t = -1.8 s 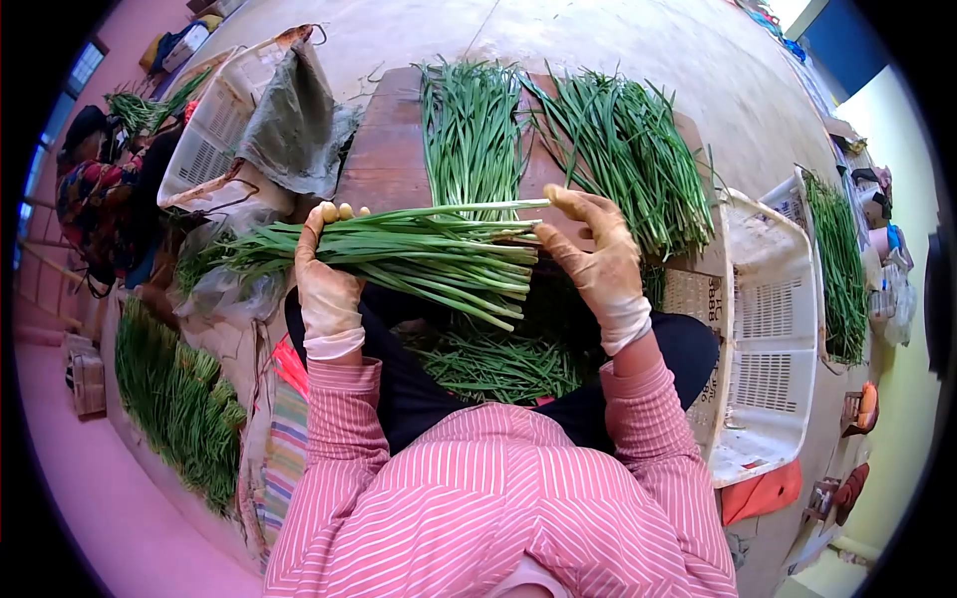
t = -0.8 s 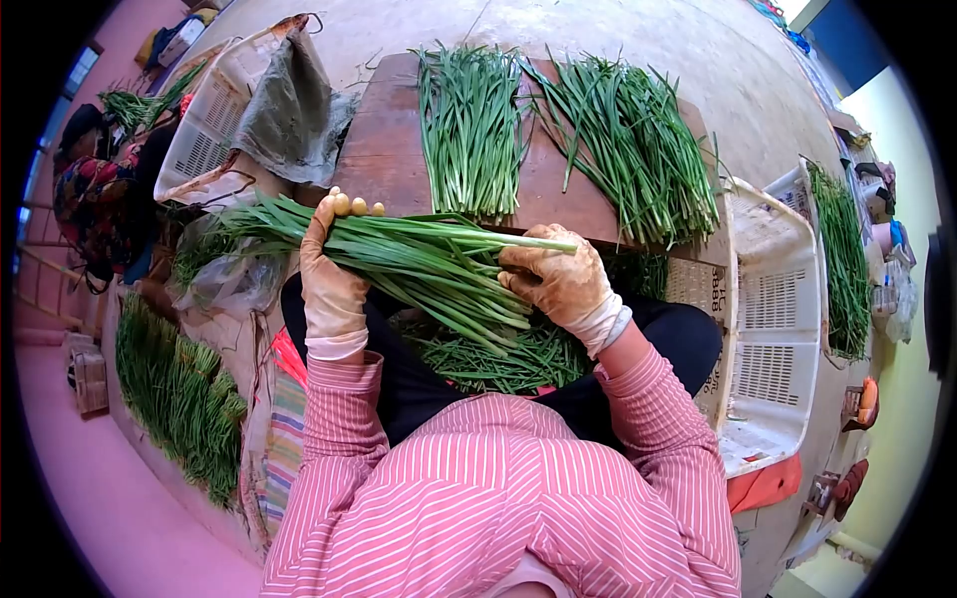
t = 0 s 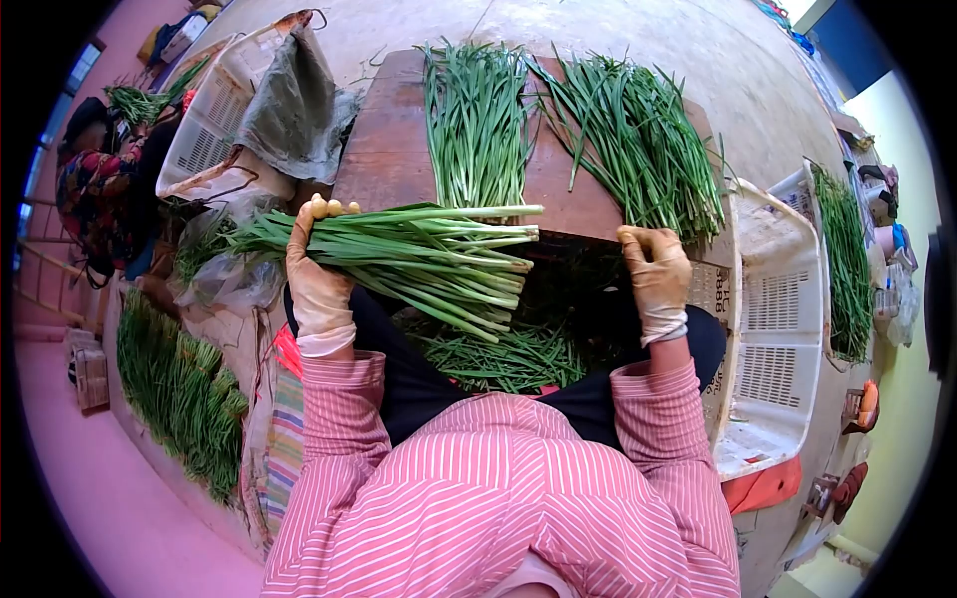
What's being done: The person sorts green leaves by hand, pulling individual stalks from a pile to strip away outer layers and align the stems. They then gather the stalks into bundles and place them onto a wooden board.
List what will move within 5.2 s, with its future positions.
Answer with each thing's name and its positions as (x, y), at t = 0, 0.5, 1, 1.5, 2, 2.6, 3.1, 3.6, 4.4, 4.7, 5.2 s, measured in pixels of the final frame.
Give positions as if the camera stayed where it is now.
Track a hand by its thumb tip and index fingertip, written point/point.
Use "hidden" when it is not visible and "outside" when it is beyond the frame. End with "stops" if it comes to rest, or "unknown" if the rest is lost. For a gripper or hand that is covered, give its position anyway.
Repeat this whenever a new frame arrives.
bunch of green garlic chives: (383, 250) (381, 247) (385, 238) (416, 241) (339, 222) (363, 231) (377, 238) (392, 245) (367, 245) (370, 245) (367, 152)
left hand: (304, 211)/(314, 196) (306, 208)/(315, 199) (345, 202)/(356, 174) (331, 197)/(345, 171) (261, 209)/(270, 186) (300, 224)/(302, 198) (296, 209)/(305, 202) (310, 208)/(321, 202) (335, 198)/(344, 187) (339, 196)/(349, 185) (289, 145)/(361, 113)
right hand: (622, 235)/(629, 234) (631, 228)/(635, 231) (475, 267)/(496, 268) (538, 250)/(556, 255) (597, 285)/(605, 288) (597, 284)/(595, 281) (578, 240)/(576, 226) (539, 228)/(531, 219) (458, 341)/(488, 224) (464, 331)/(477, 241) (447, 279)/(468, 219)

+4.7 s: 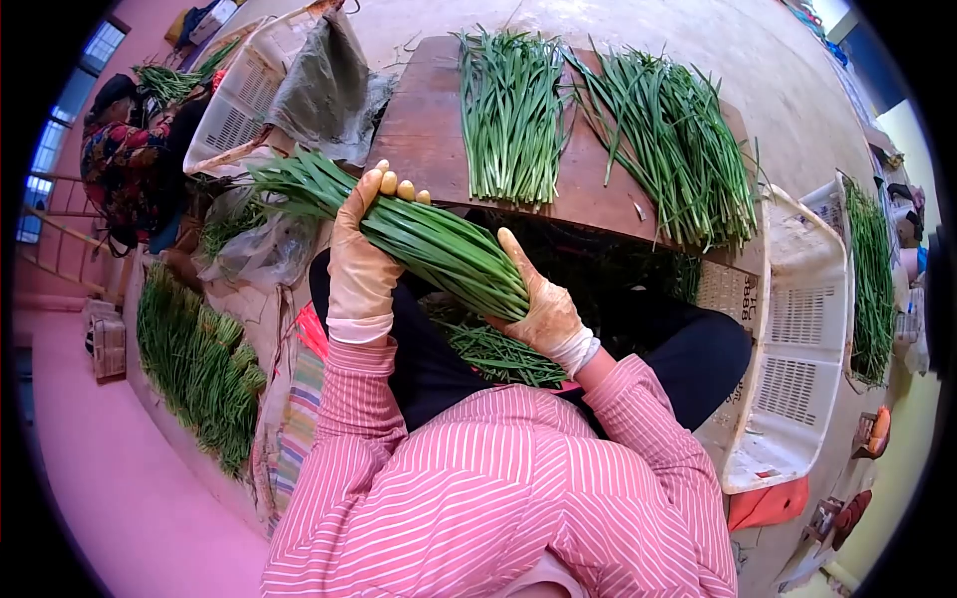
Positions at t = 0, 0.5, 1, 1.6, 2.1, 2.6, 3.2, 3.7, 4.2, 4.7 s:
bunch of green garlic chives: (401, 227) (402, 134) (455, 178) (457, 195) (452, 190) (461, 192) (460, 190) (479, 182) (478, 178) (459, 172)
left hand: (372, 177)/(383, 166) (322, 123)/(397, 94) (490, 236)/(505, 228) (480, 233)/(499, 227) (480, 238)/(503, 224) (492, 238)/(513, 238) (492, 250)/(523, 258) (515, 265)/(523, 260) (516, 272)/(520, 268) (480, 280)/(497, 272)
right hand: (492, 320)/(510, 230) (478, 266)/(502, 207) (488, 278)/(525, 223) (495, 224)/(497, 219) (503, 290)/(498, 284) (517, 277)/(523, 284) (488, 278)/(492, 304) (475, 176)/(495, 156) (475, 128)/(484, 123) (676, 103)/(671, 93)

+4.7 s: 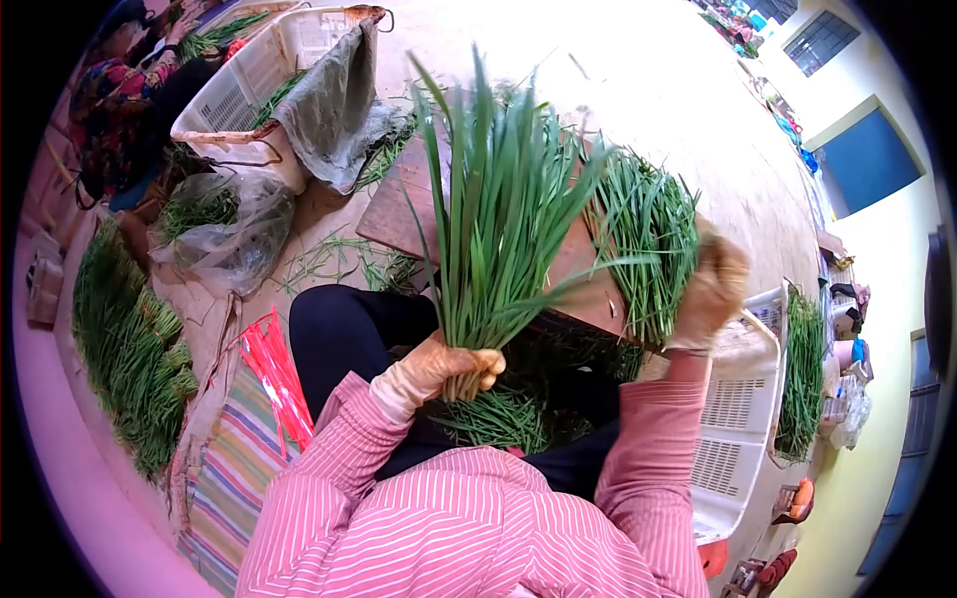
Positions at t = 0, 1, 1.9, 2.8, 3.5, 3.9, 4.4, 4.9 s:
bunch of green garlic chives: (487, 251) (517, 271) (499, 267) (537, 288) (551, 289) stops
left hand: (490, 358)/(500, 350) (503, 389)/(503, 384) (482, 380)/(494, 371) (530, 367)/(536, 369) (549, 340)/(559, 342) (551, 348)/(561, 352) (533, 328)/(558, 342) (546, 337)/(560, 348)
right hand: (688, 240)/(688, 232) (568, 259)/(561, 239) (635, 294)/(635, 269) (574, 311)/(570, 289) (700, 465)/(689, 436) (590, 339)/(605, 324) (552, 326)/(553, 323) (618, 363)/(618, 372)

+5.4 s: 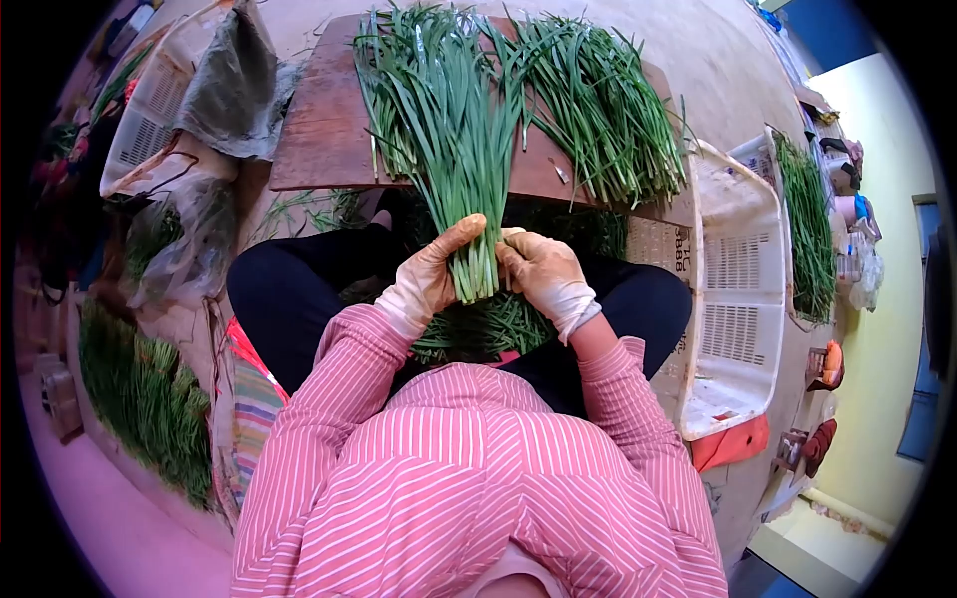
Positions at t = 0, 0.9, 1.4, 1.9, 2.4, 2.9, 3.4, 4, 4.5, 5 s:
bunch of green garlic chives: (464, 172) (467, 170) (495, 180) (371, 203) (280, 198) (290, 195) (274, 196) (264, 202) (275, 202) (264, 207)
left hand: (467, 222)/(496, 228) (482, 231)/(504, 225) (509, 303)/(519, 297) (403, 193)/(420, 160) (290, 196)/(295, 156) (293, 193)/(298, 154) (314, 208)/(316, 160) (288, 203)/(287, 153) (291, 205)/(291, 156) (273, 203)/(273, 156)
right hand: (498, 250)/(497, 251) (531, 253)/(528, 232) (485, 252)/(460, 224) (434, 210)/(430, 170) (517, 225)/(519, 207) (524, 208)/(522, 194) (448, 243)/(459, 216) (487, 231)/(495, 223) (466, 229)/(450, 224) (486, 221)/(462, 216)

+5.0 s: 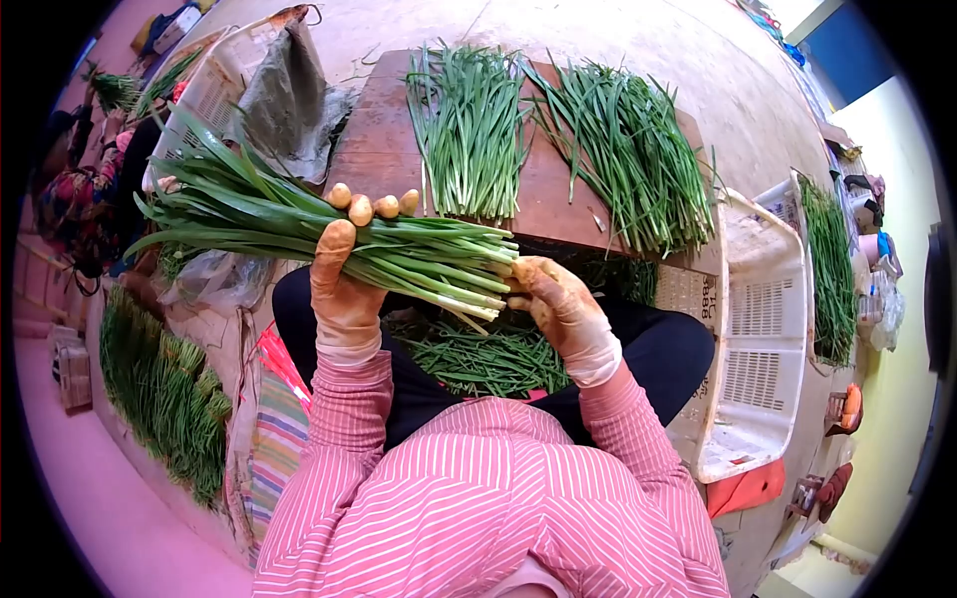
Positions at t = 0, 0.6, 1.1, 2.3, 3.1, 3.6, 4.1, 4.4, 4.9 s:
bunch of green garlic chives: (332, 235) (322, 228) (326, 229) (289, 212) (322, 237) (346, 231) stops
left hand: (342, 233)/(343, 189) (363, 231)/(361, 188) (349, 226)/(351, 187) (370, 233)/(379, 189) (336, 239)/(367, 175) (353, 239)/(368, 176) (350, 241)/(367, 171) (356, 242)/(375, 173) (340, 233)/(358, 167)
right hand: (533, 267)/(510, 260) (486, 283)/(477, 268) (543, 261)/(540, 265) (450, 270)/(453, 255) (484, 252)/(479, 227) (489, 262)/(482, 230) (501, 286)/(482, 254) (508, 296)/(500, 279) (521, 287)/(533, 239)

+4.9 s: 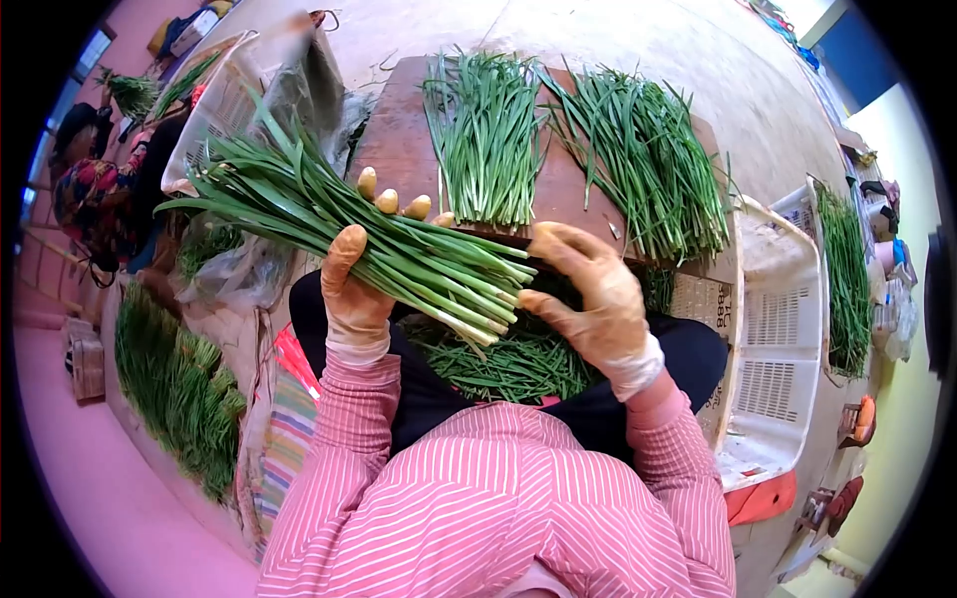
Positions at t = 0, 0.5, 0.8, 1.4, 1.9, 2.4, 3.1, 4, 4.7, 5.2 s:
left hand: (355, 238)/(373, 174) (360, 241)/(389, 179) (369, 242)/(394, 183) (358, 239)/(368, 182) (378, 245)/(381, 180) (380, 245)/(385, 180) (382, 245)/(381, 175) (377, 244)/(384, 181) (389, 244)/(391, 181) (378, 238)/(379, 180)
right hand: (532, 293)/(544, 245) (508, 287)/(507, 265) (510, 278)/(515, 259) (605, 279)/(608, 254) (506, 313)/(516, 294) (510, 312)/(518, 302) (504, 341)/(526, 326) (543, 328)/(550, 325) (496, 337)/(506, 323) (560, 300)/(577, 283)

